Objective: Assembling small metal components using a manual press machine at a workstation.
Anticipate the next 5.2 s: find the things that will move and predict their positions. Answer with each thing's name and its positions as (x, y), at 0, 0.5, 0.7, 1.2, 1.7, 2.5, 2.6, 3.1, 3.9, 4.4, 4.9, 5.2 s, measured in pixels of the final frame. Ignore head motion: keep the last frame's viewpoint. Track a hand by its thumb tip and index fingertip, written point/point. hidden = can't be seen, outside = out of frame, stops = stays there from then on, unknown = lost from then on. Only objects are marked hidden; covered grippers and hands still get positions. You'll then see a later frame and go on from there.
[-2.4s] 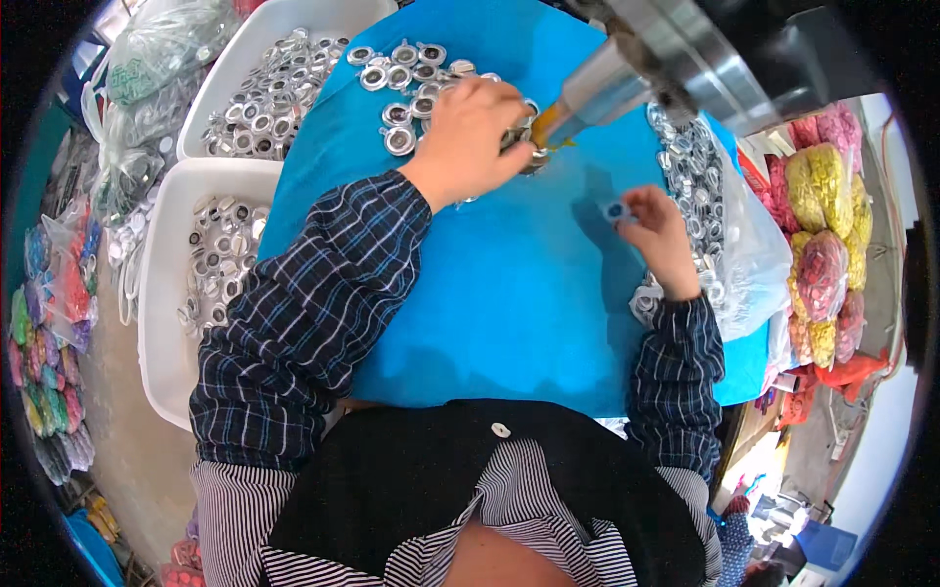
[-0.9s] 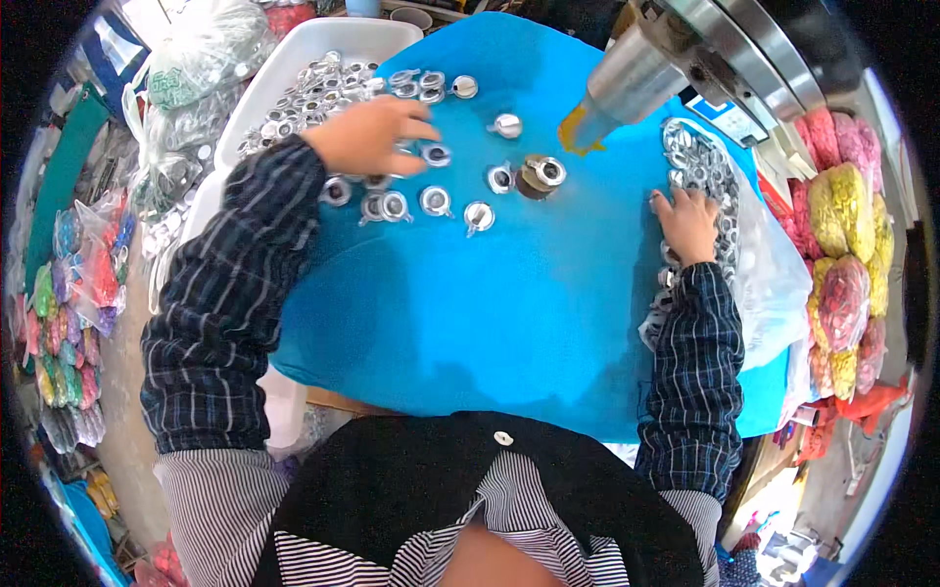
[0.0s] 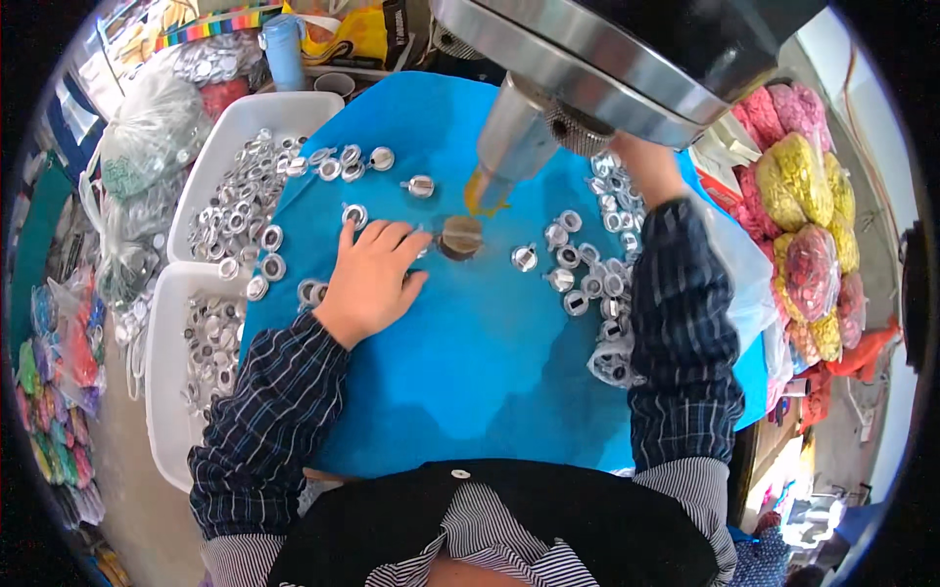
pile of round silver parts: (331, 220) (335, 214) (326, 183) (261, 201) (253, 230) hidden hidden hidden hidden hidden hidden hidden
handful of round silver parts: (579, 267) (569, 259) (545, 254) (512, 293) (512, 293) (512, 293) (512, 293) hidden hidden hidden hidden hidden
round silver part: hidden hidden hidden (522, 207) (515, 227) (466, 230) (461, 226) (440, 205) hidden hidden hidden hidden
round silver part: hidden hidden hidden hidden hidden (509, 261) (509, 257) (500, 226) (465, 222) (433, 207) hidden hidden
round silver part: hidden hidden hidden hidden hidden hidden hidden hidden (509, 227) (483, 219) (457, 212) (447, 203)
round silver part: hidden hidden hidden hidden (502, 286) (502, 286) (502, 286) (502, 286) (502, 286) (500, 280) (478, 223) (471, 227)
left hand: (419, 277)/(424, 238) (421, 249)/(427, 205) (438, 210)/(457, 178) (291, 183)/(285, 167) (461, 242)/(454, 212) (437, 216)/(431, 193) (437, 219)/(432, 197) (450, 216)/(440, 196) (462, 231)/(456, 206) (438, 212)/(430, 191) (437, 215)/(436, 203) (431, 212)/(429, 201)
right hand: (606, 139)/(609, 132) (540, 200)/(565, 185) (511, 220)/(533, 199) (533, 194)/(541, 174) (505, 232)/(513, 214) (517, 258)/(511, 229) (516, 264)/(509, 236) (498, 237)/(512, 208) (515, 237)/(514, 215) (516, 266)/(505, 250) (487, 234)/(492, 216) (531, 267)/(534, 244)

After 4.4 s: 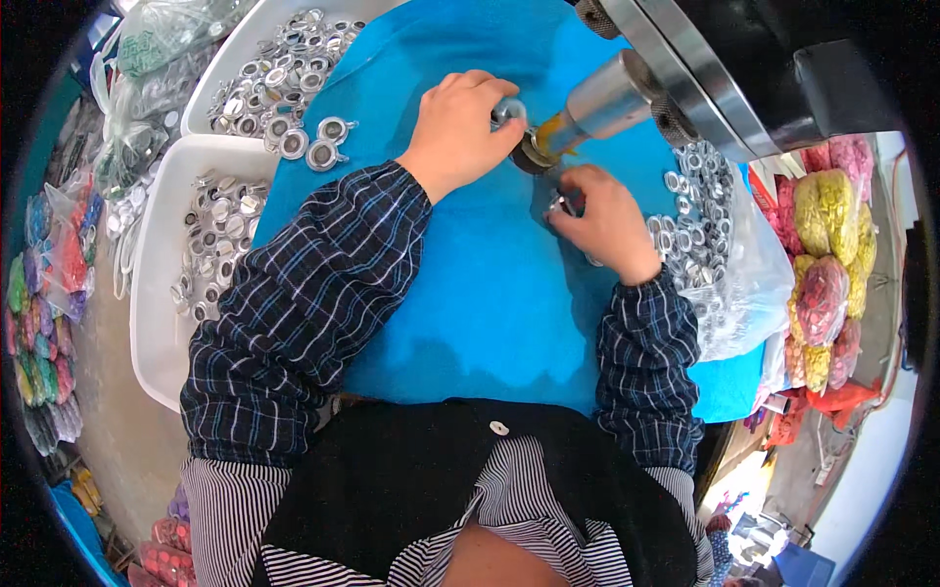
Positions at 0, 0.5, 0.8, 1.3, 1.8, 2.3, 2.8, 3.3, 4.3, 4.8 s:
round silver part: (558, 139) (533, 124) (524, 112) hidden hidden hidden hidden hidden hidden hidden
round silver part: (560, 205) (553, 142) (545, 143) (547, 143) (520, 112) hidden hidden hidden hidden hidden
round silver part: hidden hidden (604, 220) (584, 155) (562, 141) (545, 144) (545, 142) (511, 111) hidden hidden
round silver part: hidden hidden hidden (572, 197) (572, 197) (572, 197) (593, 154) (569, 142) (516, 121) hidden
round silver part: hidden hidden hidden hidden (584, 216) (584, 216) (584, 216) (584, 216) (546, 150) (520, 112)
round silver part: hidden hidden hidden (593, 251) (593, 251) (593, 251) (593, 251) (593, 251) (597, 217) (545, 141)
left hand: (515, 119)/(508, 96) (511, 122)/(510, 110) (506, 117)/(504, 106) (542, 153)/(542, 130) (520, 124)/(508, 105) (516, 125)/(506, 102) (539, 151)/(539, 122) (517, 120)/(511, 97) (520, 128)/(520, 101) (514, 123)/(505, 103)
right hand: (577, 196)/(570, 177) (557, 156)/(566, 139) (593, 201)/(603, 178) (582, 166)/(604, 143) (585, 138)/(583, 140) (575, 151)/(582, 150) (593, 162)/(599, 154) (582, 199)/(602, 172) (592, 230)/(597, 210) (561, 166)/(572, 142)

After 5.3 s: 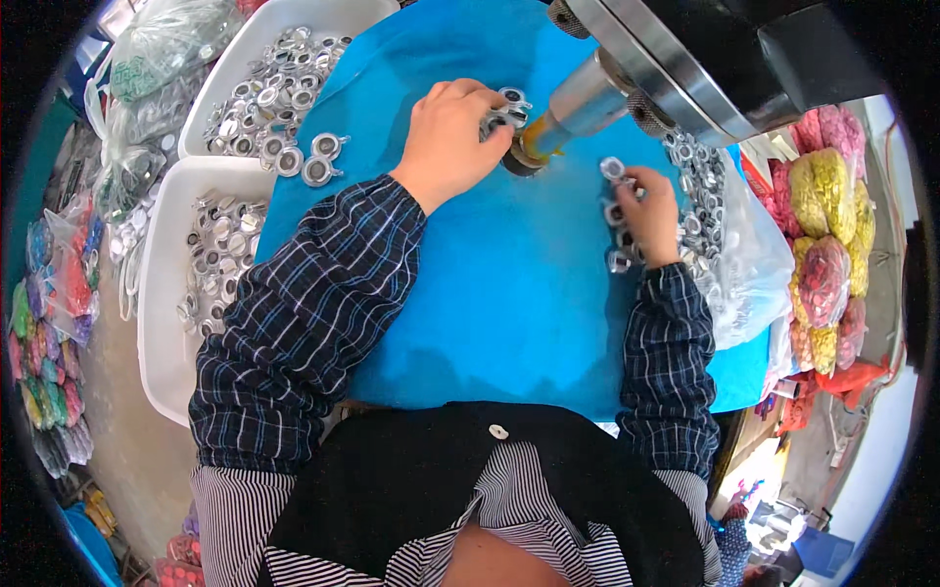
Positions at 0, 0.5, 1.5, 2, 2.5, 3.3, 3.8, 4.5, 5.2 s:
round silver part: (629, 188) (571, 149) (528, 128) (502, 116) hidden hidden hidden hidden hidden
round silver part: hidden hidden (586, 157) (536, 147) (533, 145) (501, 127) hidden hidden hidden
round silver part: hidden hidden hidden hidden (576, 167) (535, 137) (505, 117) hidden hidden
round silver part: hidden hidden hidden hidden hidden (571, 167) (531, 143) (507, 117) hidden
round silver part: hidden hidden hidden hidden hidden (572, 207) (572, 207) (540, 144) (535, 144)
round silver part: hidden hidden hidden hidden (571, 237) (571, 237) (571, 237) (571, 237) (567, 173)
left hand: (504, 128)/(501, 106) (529, 147)/(526, 123) (515, 142)/(512, 118) (503, 126)/(495, 105) (525, 149)/(526, 122) (513, 136)/(509, 109) (502, 126)/(492, 105) (511, 132)/(502, 110) (528, 155)/(527, 128)
right hand: (620, 187)/(624, 178) (585, 162)/(589, 156) (592, 158)/(599, 150) (553, 175)/(566, 146) (570, 183)/(585, 156) (572, 176)/(575, 164) (552, 154)/(551, 130) (542, 158)/(587, 117) (557, 181)/(584, 137)

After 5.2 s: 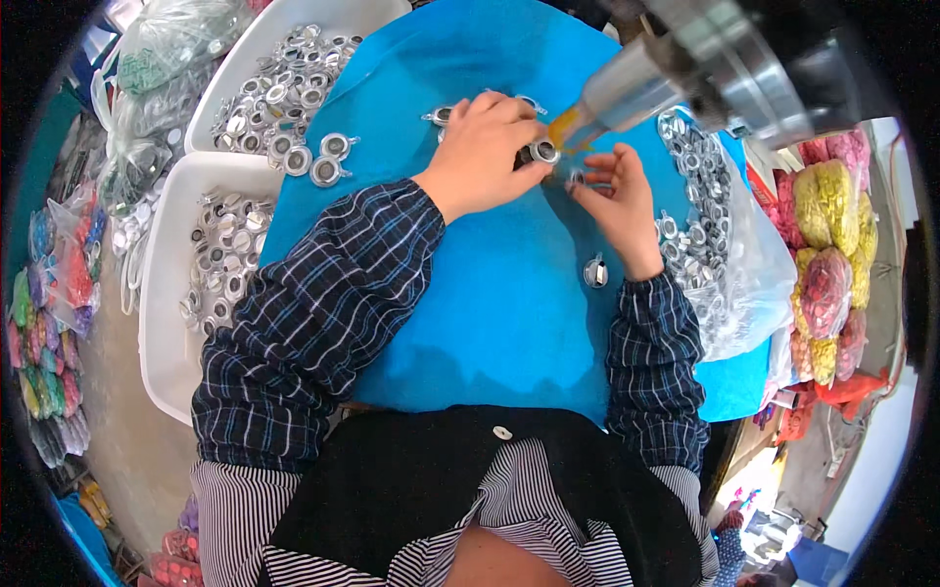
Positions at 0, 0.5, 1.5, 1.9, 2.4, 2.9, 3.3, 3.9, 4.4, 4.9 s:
round silver part: (545, 151) (513, 120) hidden hidden hidden hidden hidden hidden hidden hidden
round silver part: (576, 181) (544, 152) (511, 117) hidden hidden hidden hidden hidden hidden hidden
round silver part: (595, 271) (595, 271) (595, 271) (564, 204) (518, 122) hidden hidden hidden hidden hidden
round silver part: hidden hidden hidden (635, 205) (547, 152) (533, 138) (521, 126) hidden hidden hidden
round silver part: hidden hidden hidden hidden (562, 208) (571, 203) (564, 153) (538, 135) (514, 120) hidden
round silver part: hidden hidden hidden hidden hidden hidden hidden (583, 185) (540, 154) (545, 152)
left hand: (538, 162)/(537, 135) (516, 133)/(510, 111) (514, 133)/(507, 110) (517, 131)/(513, 106) (516, 133)/(509, 111) (513, 134)/(508, 108) (523, 144)/(516, 119) (530, 147)/(526, 121) (514, 132)/(505, 108) (528, 152)/(529, 122)
right hand: (565, 188)/(594, 144) (576, 196)/(601, 145) (588, 169)/(594, 154) (633, 211)/(647, 201) (544, 162)/(570, 133) (562, 216)/(572, 175) (557, 167)/(589, 127) (579, 203)/(589, 172) (567, 187)/(600, 143) (611, 258)/(619, 207)

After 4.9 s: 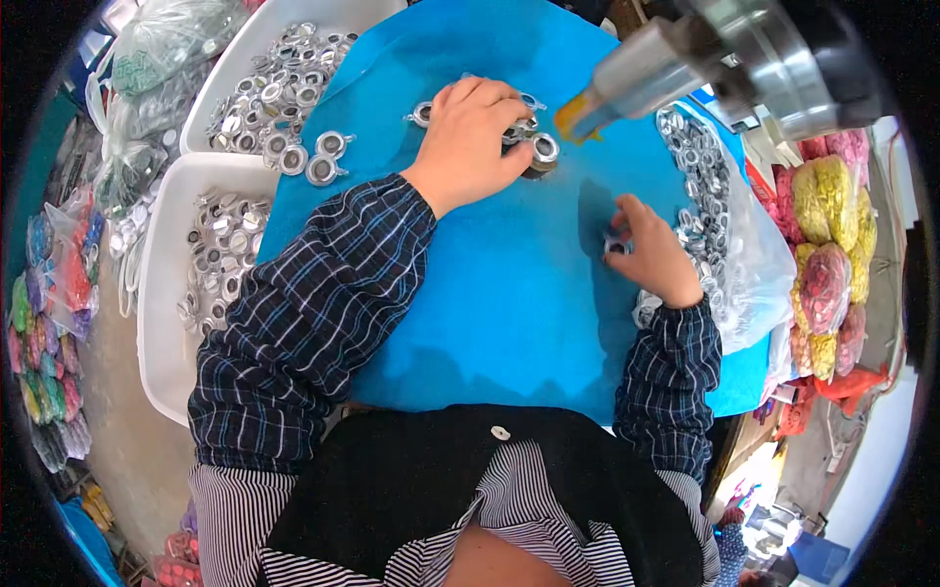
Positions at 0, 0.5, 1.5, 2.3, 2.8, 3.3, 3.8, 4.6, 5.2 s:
round silver part: (543, 148) (512, 116) hidden hidden hidden hidden hidden hidden hidden
round silver part: (617, 247) (546, 147) (533, 139) hidden hidden hidden hidden hidden hidden
round silver part: hidden hidden (561, 151) (532, 130) (508, 115) hidden hidden hidden hidden
round silver part: hidden hidden hidden (578, 170) (541, 149) (538, 145) (504, 110) hidden hidden
round silver part: hidden hidden hidden (579, 198) (579, 198) (571, 161) (552, 145) (516, 117) (509, 112)
round silver part: hidden hidden hidden hidden hidden hidden hidden (556, 110) (581, 133)
left hand: (526, 148)/(526, 118) (515, 130)/(506, 105) (533, 148)/(532, 121) (523, 140)/(520, 109) (514, 131)/(508, 106) (533, 151)/(533, 122) (512, 123)/(505, 94) (518, 132)/(509, 107) (512, 127)/(502, 104)
right hand: (610, 254)/(617, 202) (543, 163)/(582, 106) (567, 167)/(604, 119) (578, 182)/(577, 155) (576, 183)/(584, 152) (568, 172)/(585, 155) (648, 206)/(663, 175) (587, 163)/(591, 151) (578, 138)/(578, 114)

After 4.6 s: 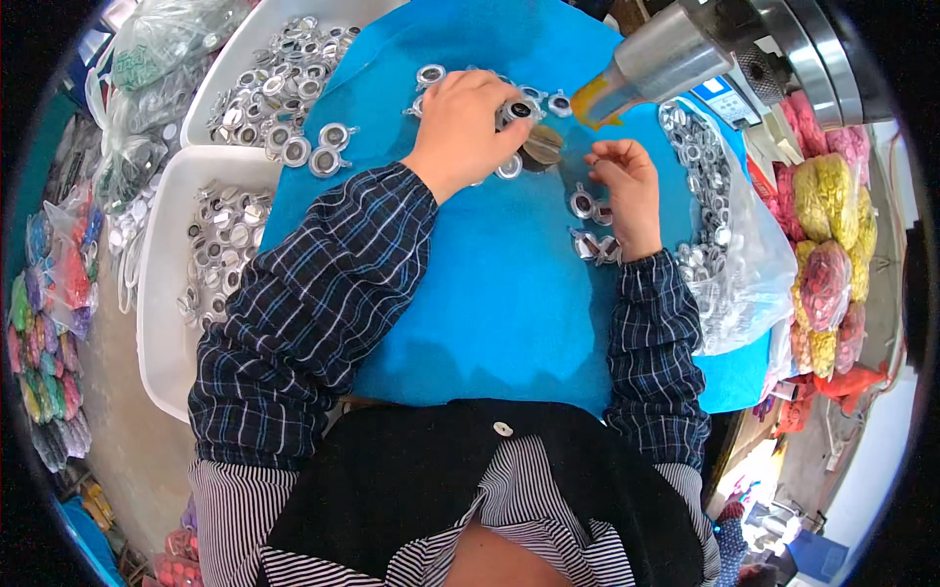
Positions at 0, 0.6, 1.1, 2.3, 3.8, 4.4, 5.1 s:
round silver part: (560, 104) (584, 127) (546, 141) hidden hidden hidden hidden
round silver part: hidden hidden hidden (572, 196) (549, 135) (512, 116) (548, 174)
round silver part: hidden hidden hidden hidden (586, 154) (545, 138) hidden
left hand: (522, 125)/(513, 101) (516, 120)/(506, 97) (515, 119)/(506, 95) (522, 124)/(517, 95) (543, 145)/(541, 127) (520, 123)/(515, 109) (538, 152)/(532, 189)
right hand: (590, 157)/(594, 145) (582, 132)/(581, 108) (584, 175)/(588, 137) (583, 203)/(582, 182) (587, 160)/(594, 164) (533, 148)/(559, 144) (548, 184)/(554, 164)

